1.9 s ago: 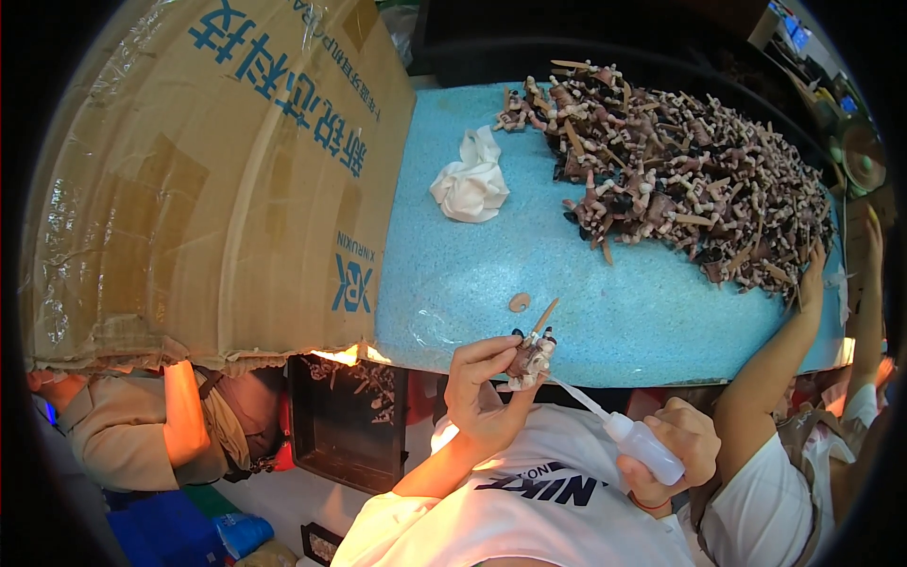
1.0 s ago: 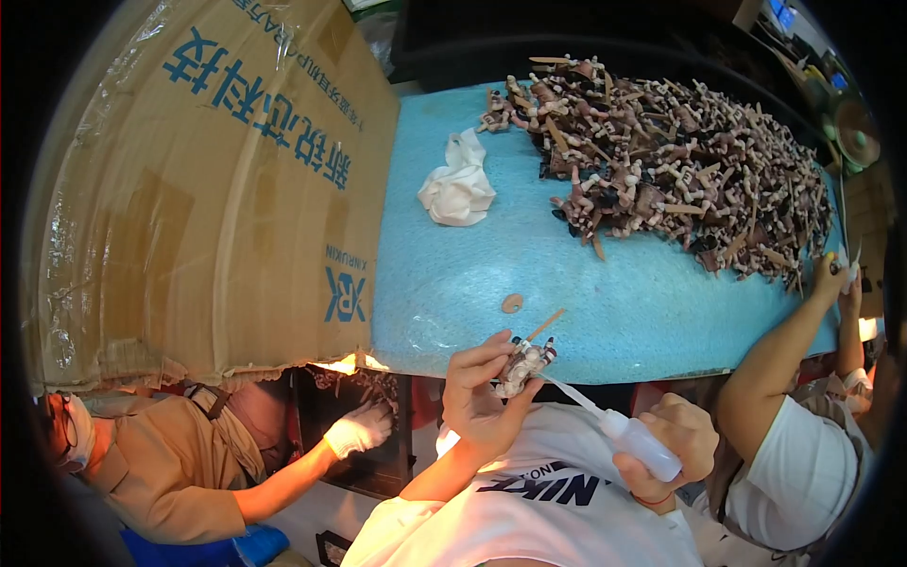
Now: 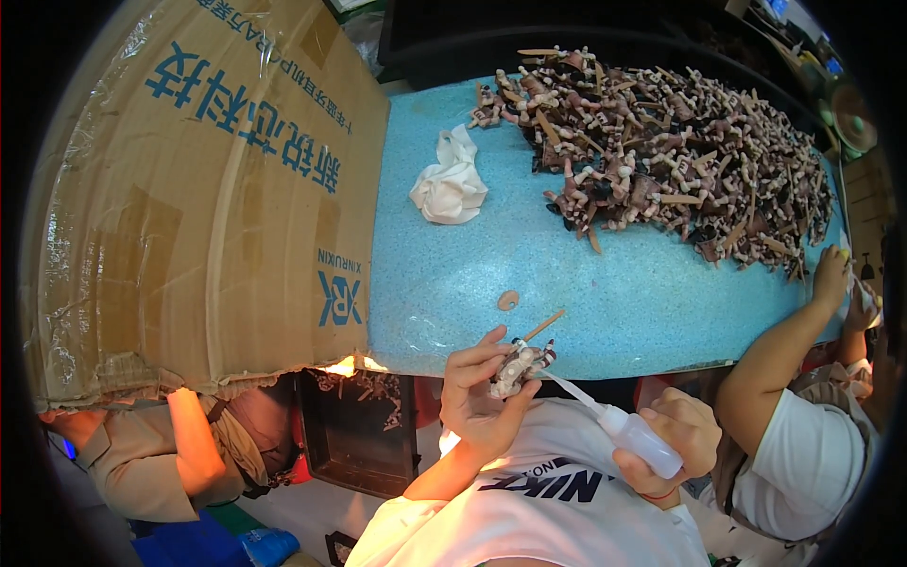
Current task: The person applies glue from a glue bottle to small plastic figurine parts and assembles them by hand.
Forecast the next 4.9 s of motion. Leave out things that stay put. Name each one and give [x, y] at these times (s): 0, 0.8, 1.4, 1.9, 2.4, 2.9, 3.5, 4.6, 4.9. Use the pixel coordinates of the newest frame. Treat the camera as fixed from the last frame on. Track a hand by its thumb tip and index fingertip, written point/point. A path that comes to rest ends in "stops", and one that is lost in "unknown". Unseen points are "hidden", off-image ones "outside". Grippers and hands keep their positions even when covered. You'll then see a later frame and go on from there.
small plastic figurine with tan sword: [519, 364] [520, 365] [518, 366] [518, 367] [517, 366] [515, 367] [489, 349] [461, 340] [470, 341]
translucent glue bottle: [639, 442] [633, 452] [624, 451] [628, 451] [630, 439] [633, 438] [639, 316] [574, 283] [574, 283]
small tan oval plastic part: [507, 301] [507, 301] [507, 301] [507, 301] [507, 301] [507, 301] [507, 301] [526, 326] [534, 336]
left hand: [537, 385]/[498, 361] [538, 384]/[499, 358] [535, 384]/[497, 361] [537, 386]/[498, 360] [537, 387]/[495, 362] [534, 388]/[493, 363] [506, 370]/[473, 338] [471, 357]/[450, 326] [483, 360]/[459, 324]
right hand: [597, 454]/[642, 419] [591, 471]/[636, 430] [589, 480]/[632, 428] [586, 466]/[632, 430] [591, 453]/[633, 417] [596, 451]/[639, 417] [622, 329]/[637, 297] [520, 313]/[509, 292] [545, 339]/[540, 325]

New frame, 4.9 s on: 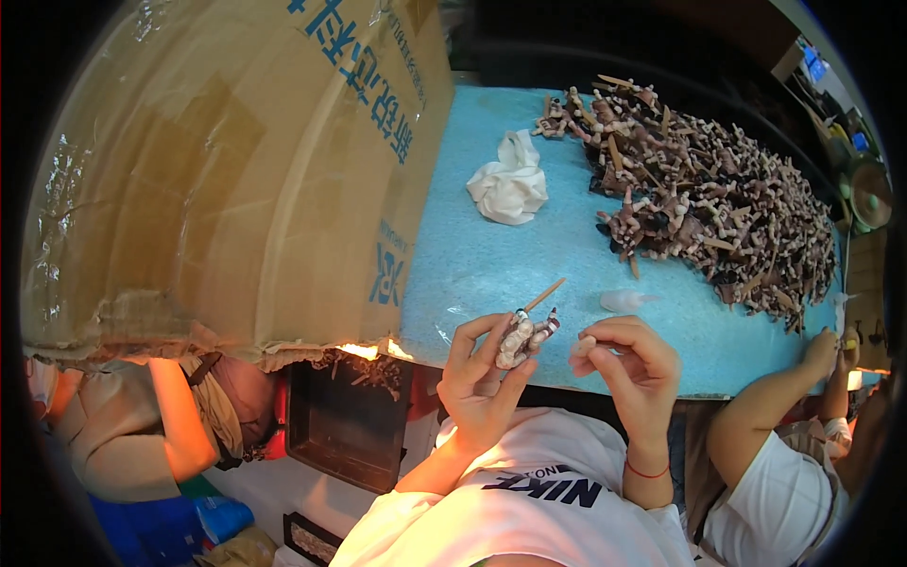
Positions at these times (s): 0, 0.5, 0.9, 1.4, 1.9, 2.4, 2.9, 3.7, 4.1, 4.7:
small plastic figurine with tan sword: [520, 340] [534, 353] [541, 358] [542, 359] [547, 356] [562, 370] [575, 378] stops
small tan oval plastic part: [585, 344] [567, 374] [568, 371] [565, 369] [567, 369] hidden hidden hidden hidden hidden
left hand: [527, 361]/[513, 323] [521, 365]/[522, 334] [531, 369]/[527, 340] [516, 369]/[524, 341] [527, 375]/[537, 332] [550, 398]/[559, 346] [564, 399]/[578, 350] [564, 400]/[579, 356] [566, 404]/[585, 360] [562, 403]/[577, 358]
right hand: [593, 348]/[591, 335] [577, 376]/[570, 355] [576, 373]/[574, 357] [573, 375]/[574, 363] [572, 375]/[578, 362] [586, 385]/[587, 374] [599, 392]/[611, 350] [597, 385]/[595, 350] [599, 400]/[599, 360] [591, 391]/[592, 357]

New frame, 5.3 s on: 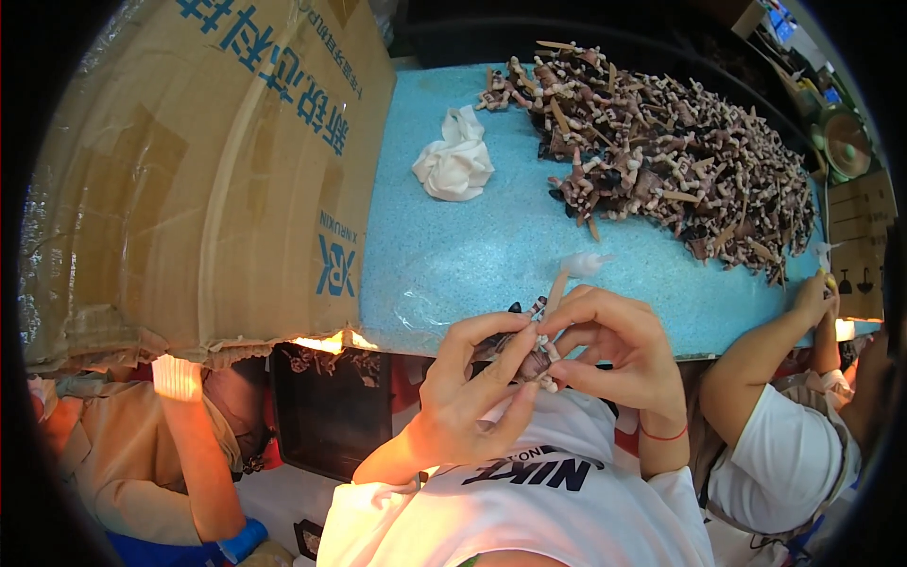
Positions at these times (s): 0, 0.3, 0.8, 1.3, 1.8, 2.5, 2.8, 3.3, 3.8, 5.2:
small plastic figurine with tan sword: [534, 356] [523, 340] [533, 341] [540, 344] [541, 371] [561, 355] [569, 356] [572, 387] [557, 341] [545, 336]
left hand: [527, 384]/[535, 333] [506, 359]/[521, 312] [480, 339]/[538, 319] [499, 349]/[552, 325] [559, 401]/[552, 334] [568, 381]/[569, 322] [575, 383]/[573, 322] [561, 403]/[586, 357] [550, 365]/[563, 309] [489, 313]/[553, 306]
right hand: [555, 365]/[541, 326] [573, 358]/[568, 317] [534, 383]/[549, 337] [552, 389]/[562, 354] [559, 397]/[569, 316] [580, 368]/[589, 295] [591, 369]/[598, 291] [585, 410]/[626, 338] [576, 372]/[607, 288] [576, 368]/[612, 296]

